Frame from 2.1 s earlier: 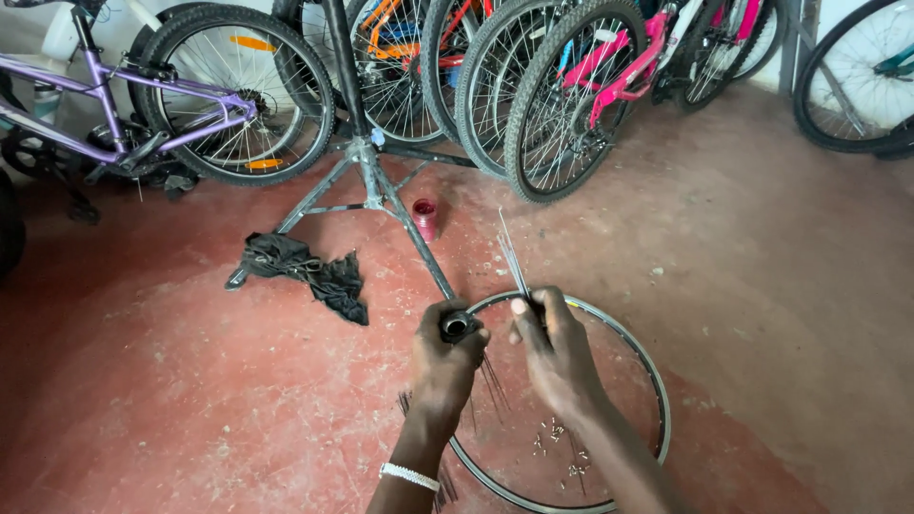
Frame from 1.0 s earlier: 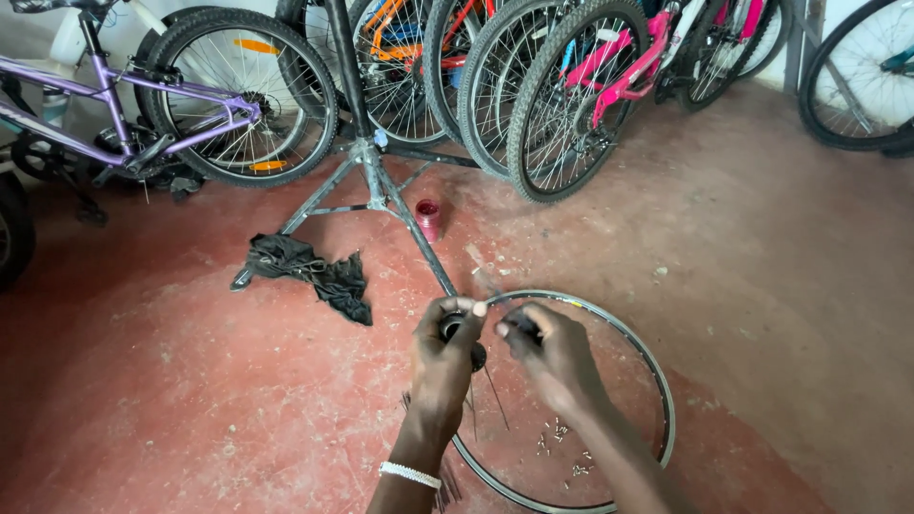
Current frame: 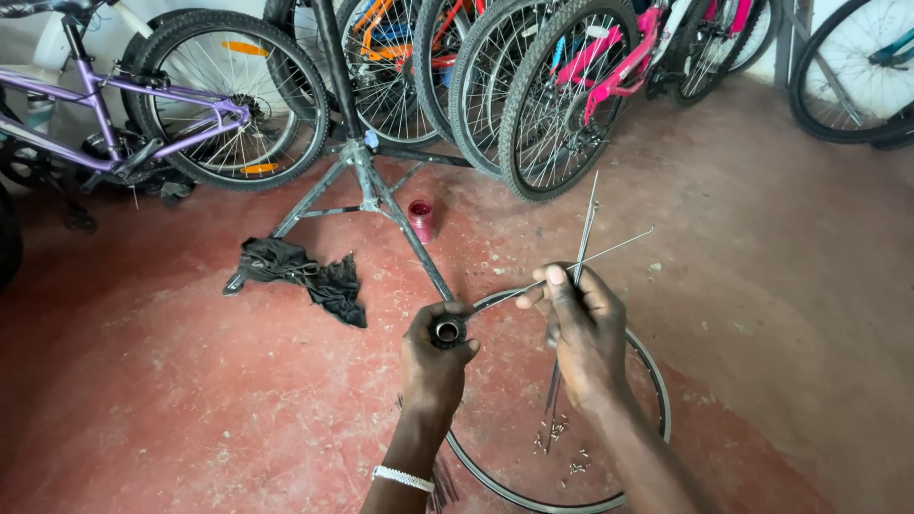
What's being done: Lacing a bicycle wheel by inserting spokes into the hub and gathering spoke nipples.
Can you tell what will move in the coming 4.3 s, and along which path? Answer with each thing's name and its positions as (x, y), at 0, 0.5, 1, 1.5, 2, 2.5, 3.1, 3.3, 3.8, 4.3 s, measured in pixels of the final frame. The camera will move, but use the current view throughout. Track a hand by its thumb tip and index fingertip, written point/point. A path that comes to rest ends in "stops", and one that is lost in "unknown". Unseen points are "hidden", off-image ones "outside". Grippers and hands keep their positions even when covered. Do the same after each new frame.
black wheel hub: (447, 333) (463, 340) (459, 337) (460, 333) (463, 341) (465, 343) (466, 343) (464, 343) (477, 349) (477, 344)
bunch of metal spokes: (573, 297) (505, 311) (505, 305) (512, 298) (597, 306) (645, 286) (640, 283) (638, 283) (576, 277) (537, 283)
left hand: (473, 349)/(462, 311) (484, 364)/(475, 323) (483, 355)/(466, 322) (486, 344)/(470, 316) (488, 362)/(474, 324) (486, 367)/(476, 327) (486, 368)/(478, 328) (485, 367)/(476, 326) (492, 375)/(484, 332) (498, 364)/(487, 332)
right hand: (554, 275)/(537, 274) (486, 320)/(477, 321) (492, 314)/(483, 314) (507, 306)/(498, 314) (627, 280)/(616, 279) (673, 269)/(667, 277) (665, 264)/(659, 273) (663, 262)/(656, 273) (571, 276)/(577, 264) (524, 293)/(528, 284)

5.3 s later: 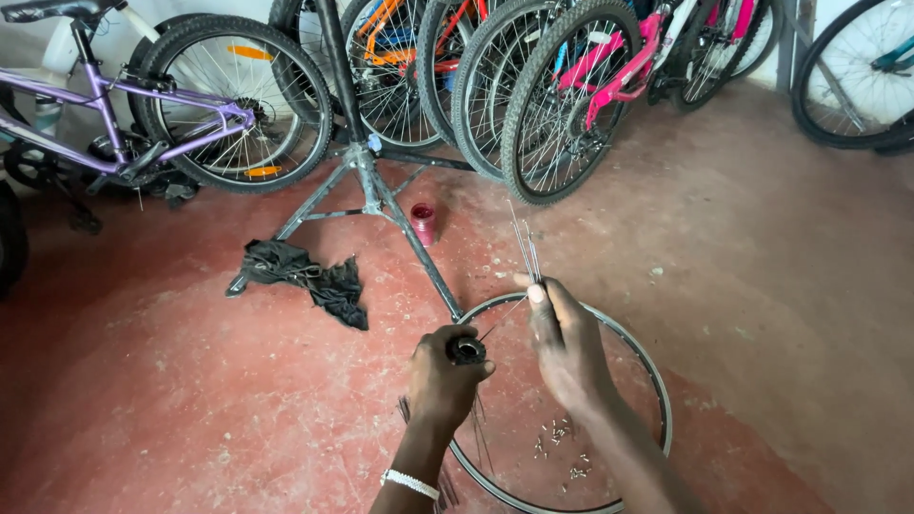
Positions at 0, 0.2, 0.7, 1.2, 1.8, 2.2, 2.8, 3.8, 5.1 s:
black wheel hub: (466, 351) (468, 353) (459, 357) (470, 362) (473, 354) (483, 340) (483, 344) (499, 364) (494, 355)
bunch of metal spokes: (538, 284) (545, 287) (550, 299) (547, 301) (557, 288) (564, 312) (624, 304) (538, 298) (509, 304)
left hand: (486, 372)/(471, 335) (488, 375)/(471, 335) (480, 379)/(462, 343) (491, 381)/(478, 351) (495, 374)/(482, 338) (491, 362)/(492, 325) (491, 362)/(493, 329) (505, 385)/(514, 353) (501, 372)/(501, 337)
right hand: (533, 292)/(512, 285) (541, 299)/(545, 284) (554, 316)/(550, 282) (543, 306)/(546, 292) (548, 289)/(547, 291) (570, 289)/(561, 294) (627, 287)/(624, 292) (537, 293)/(535, 284) (509, 320)/(507, 312)

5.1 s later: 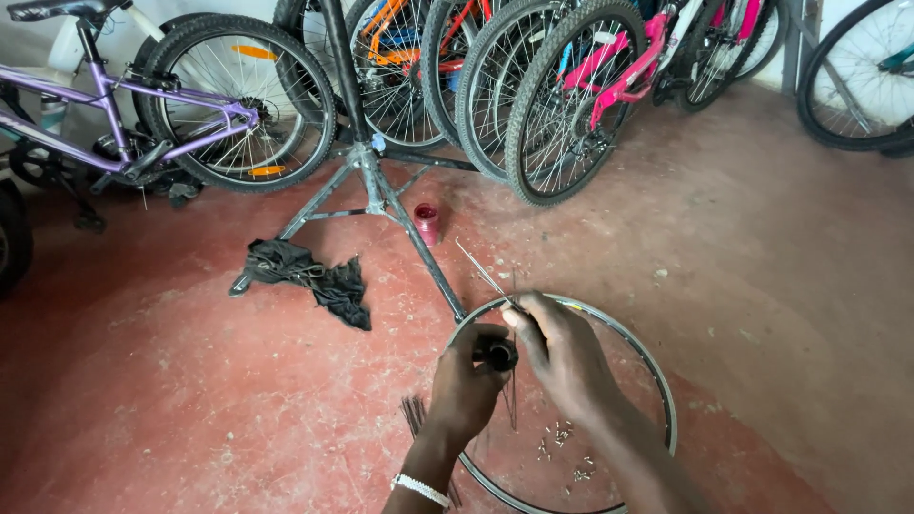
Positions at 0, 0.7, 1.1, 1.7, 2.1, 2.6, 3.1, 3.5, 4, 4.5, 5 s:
bunch of metal spokes: (514, 304) (562, 291) (620, 293) (625, 289) (581, 278) (528, 299) (521, 303) (553, 289) (566, 283) (551, 290) (511, 311)
left hand: (505, 372)/(505, 337) (505, 361)/(502, 319) (503, 375)/(497, 320) (501, 372)/(493, 321) (498, 379)/(493, 330) (497, 378)/(495, 334) (496, 373)/(492, 328) (495, 379)/(491, 330) (495, 380)/(492, 331) (495, 379)/(493, 332) (501, 374)/(496, 325)
right hand: (513, 320)/(512, 312) (551, 297)/(542, 297) (605, 275)/(604, 267) (613, 270)/(607, 273) (562, 288)/(558, 268) (524, 311)/(512, 295) (526, 322)/(510, 292) (550, 298)/(541, 270) (550, 291)/(544, 282) (536, 296)/(527, 289) (511, 339)/(505, 283)

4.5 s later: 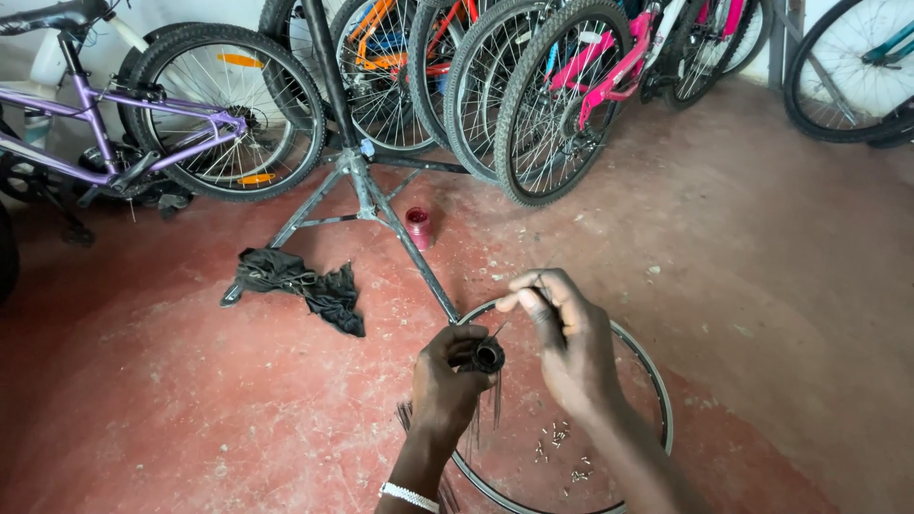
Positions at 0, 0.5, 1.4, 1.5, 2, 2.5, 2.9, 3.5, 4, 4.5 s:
black wheel hub: (487, 357) (491, 352) (488, 337) (490, 334) (480, 342) stops
bunch of metal spokes: (540, 293) (501, 313) (541, 338) (546, 342) (588, 333) (652, 303) (625, 303) (543, 304) (569, 291) (569, 281)
left hand: (488, 383)/(485, 335) (493, 377)/(488, 328) (493, 361)/(492, 329) (496, 356)/(496, 332) (493, 367)/(483, 331) (494, 371)/(478, 335) (491, 377)/(483, 344) (496, 373)/(481, 338) (483, 368)/(464, 333) (496, 372)/(475, 333)
right hand: (525, 298)/(515, 291) (502, 342)/(494, 286) (507, 331)/(501, 333) (510, 329)/(504, 330) (610, 277)/(592, 279) (686, 268)/(670, 274) (665, 260)/(639, 264) (523, 290)/(512, 301) (561, 278)/(548, 285) (571, 269)/(547, 284)

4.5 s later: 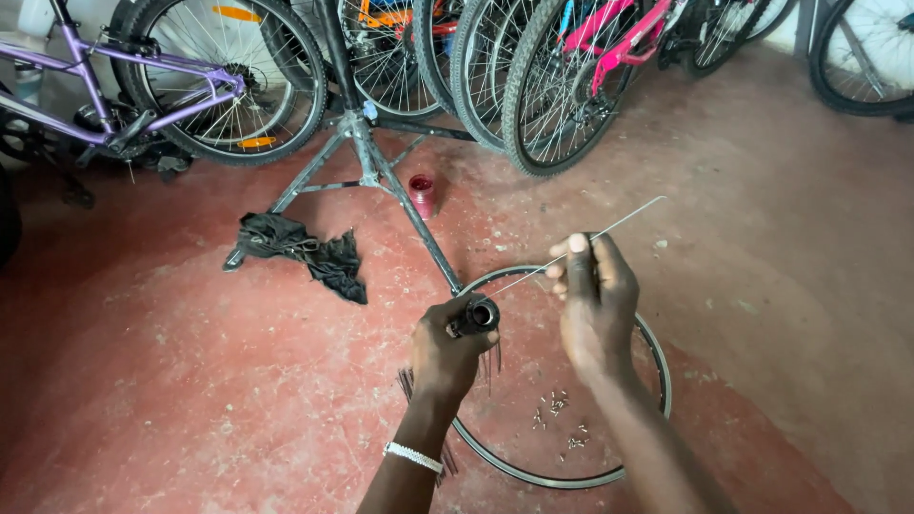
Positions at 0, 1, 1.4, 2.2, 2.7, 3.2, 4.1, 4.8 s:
black wheel hub: (480, 316) (478, 315) (472, 311) (482, 309) (499, 309) (498, 312) (508, 319) (512, 311)
bunch of metal spokes: (576, 248) (559, 255) (516, 267) (488, 366) (505, 372) (498, 372) (467, 369) (509, 371)
left hand: (498, 341)/(478, 302) (496, 336)/(475, 304) (496, 331)/(471, 300) (500, 329)/(478, 289) (496, 332)/(515, 286) (462, 308)/(479, 271) (499, 346)/(497, 289) (517, 321)/(497, 287)
right hand: (578, 236)/(553, 251) (562, 246)/(542, 257) (522, 256)/(507, 260) (521, 325)/(511, 297) (525, 329)/(504, 296) (520, 297)/(510, 313) (538, 314)/(532, 308) (547, 297)/(538, 290)

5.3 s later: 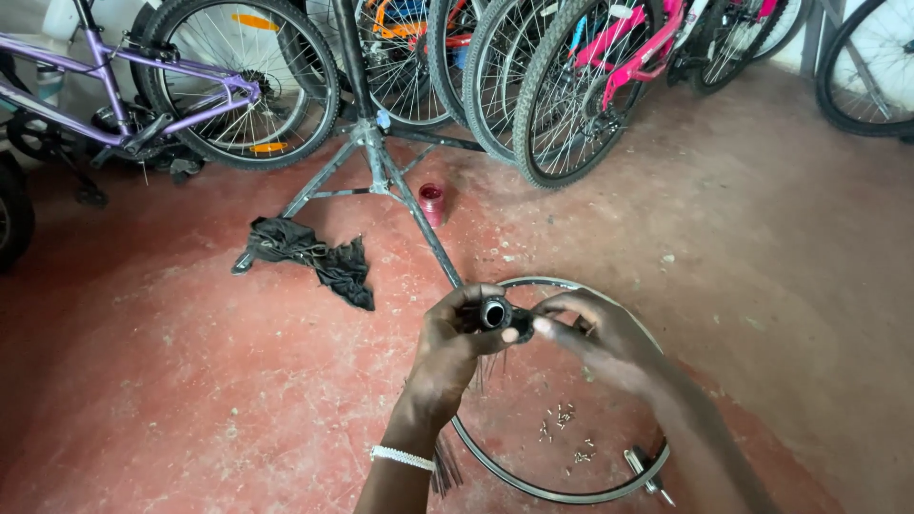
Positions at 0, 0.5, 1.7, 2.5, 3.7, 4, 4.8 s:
black wheel hub: (506, 317) (521, 329) (506, 314) (511, 348) (493, 340) (496, 333) (495, 323)
bunch of metal spokes: (490, 367) (505, 385) (492, 394) (493, 406) (486, 405) (496, 399) (484, 386)
left hand: (523, 339)/(508, 294) (513, 345)/(517, 299) (487, 310)/(480, 279) (532, 356)/(520, 321) (502, 361)/(502, 326) (502, 349)/(491, 299) (509, 349)/(494, 297)
right hand: (543, 322)/(540, 313) (553, 340)/(556, 339) (566, 331)/(558, 320) (515, 306)/(516, 297) (512, 336)/(503, 324) (512, 360)/(510, 339) (522, 338)/(516, 320)

